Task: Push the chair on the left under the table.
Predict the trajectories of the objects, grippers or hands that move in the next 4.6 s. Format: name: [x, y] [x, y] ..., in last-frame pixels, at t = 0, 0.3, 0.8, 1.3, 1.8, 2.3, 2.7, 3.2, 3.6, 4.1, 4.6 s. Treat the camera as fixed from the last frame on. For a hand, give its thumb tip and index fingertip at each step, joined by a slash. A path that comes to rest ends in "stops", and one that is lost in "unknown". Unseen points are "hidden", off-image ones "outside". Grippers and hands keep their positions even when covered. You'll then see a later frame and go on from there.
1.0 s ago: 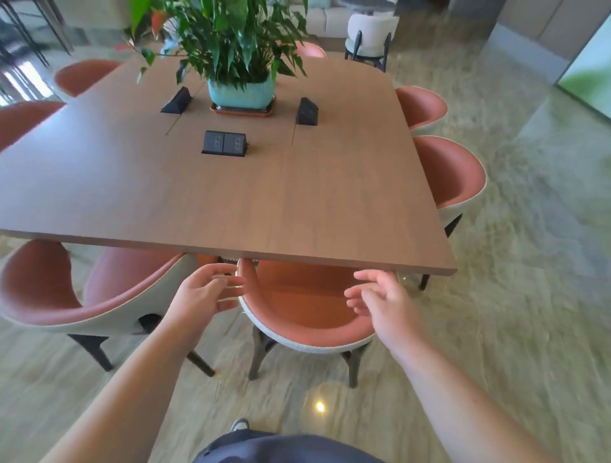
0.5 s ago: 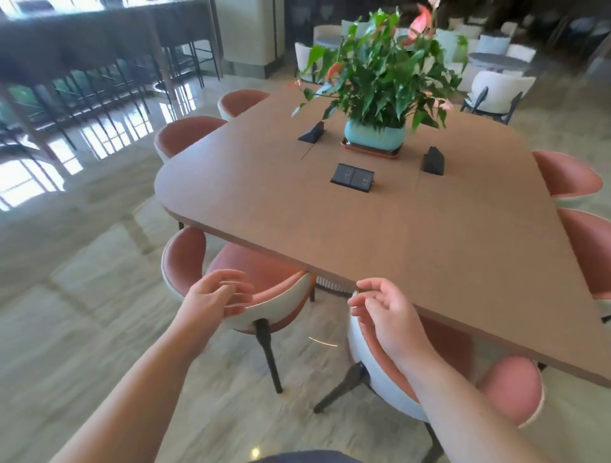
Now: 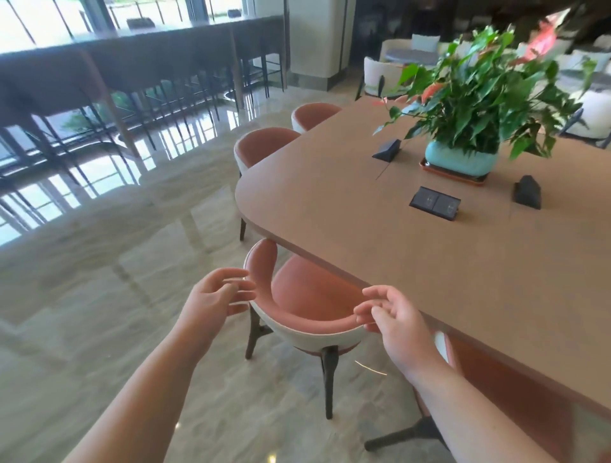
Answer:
coral curved-back chair: [501, 401] [501, 401] [501, 401] [501, 401] [528, 445] [513, 456] [514, 459] outside [486, 446] [479, 440] [476, 438]
left hand: [231, 289]/[246, 279] [249, 289]/[265, 279] [380, 302]/[392, 296] [462, 348]/[466, 344] [451, 355]/[434, 347] [454, 356]/[439, 353] [443, 352]/[433, 346] [428, 353]/[425, 350] [418, 340]/[410, 338] [416, 334]/[409, 331] [421, 332]/[408, 328]
right hand: [379, 310]/[363, 297] [394, 312]/[378, 297] [513, 356]/[501, 339] outside outside outside outside outside outside [609, 451]/outside [608, 443]/outside

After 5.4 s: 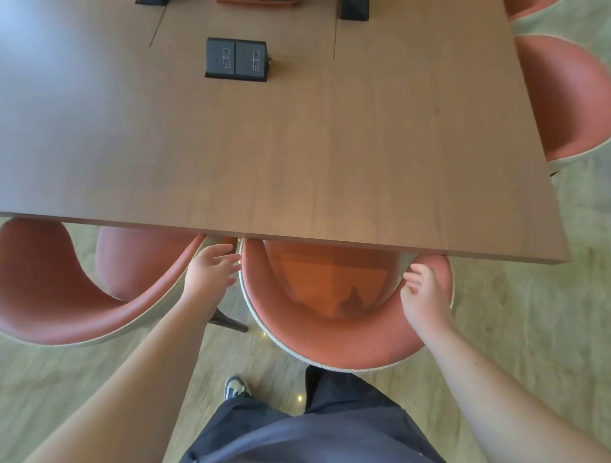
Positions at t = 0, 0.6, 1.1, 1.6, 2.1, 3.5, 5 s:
coral curved-back chair: [110, 284] [110, 284] [110, 284] [110, 284] [107, 294] [134, 307] [108, 289]
left hand: [228, 261]/[229, 247] [9, 336]/[25, 312] outside outside outside [42, 245]/[35, 245] [11, 239]/[22, 229]
right hand: [408, 287]/[411, 267] [238, 331]/[242, 305] [175, 296]/[180, 274] [174, 263]/[189, 249] [177, 258]/[202, 255] [212, 263]/[244, 263] [182, 267]/[205, 250]

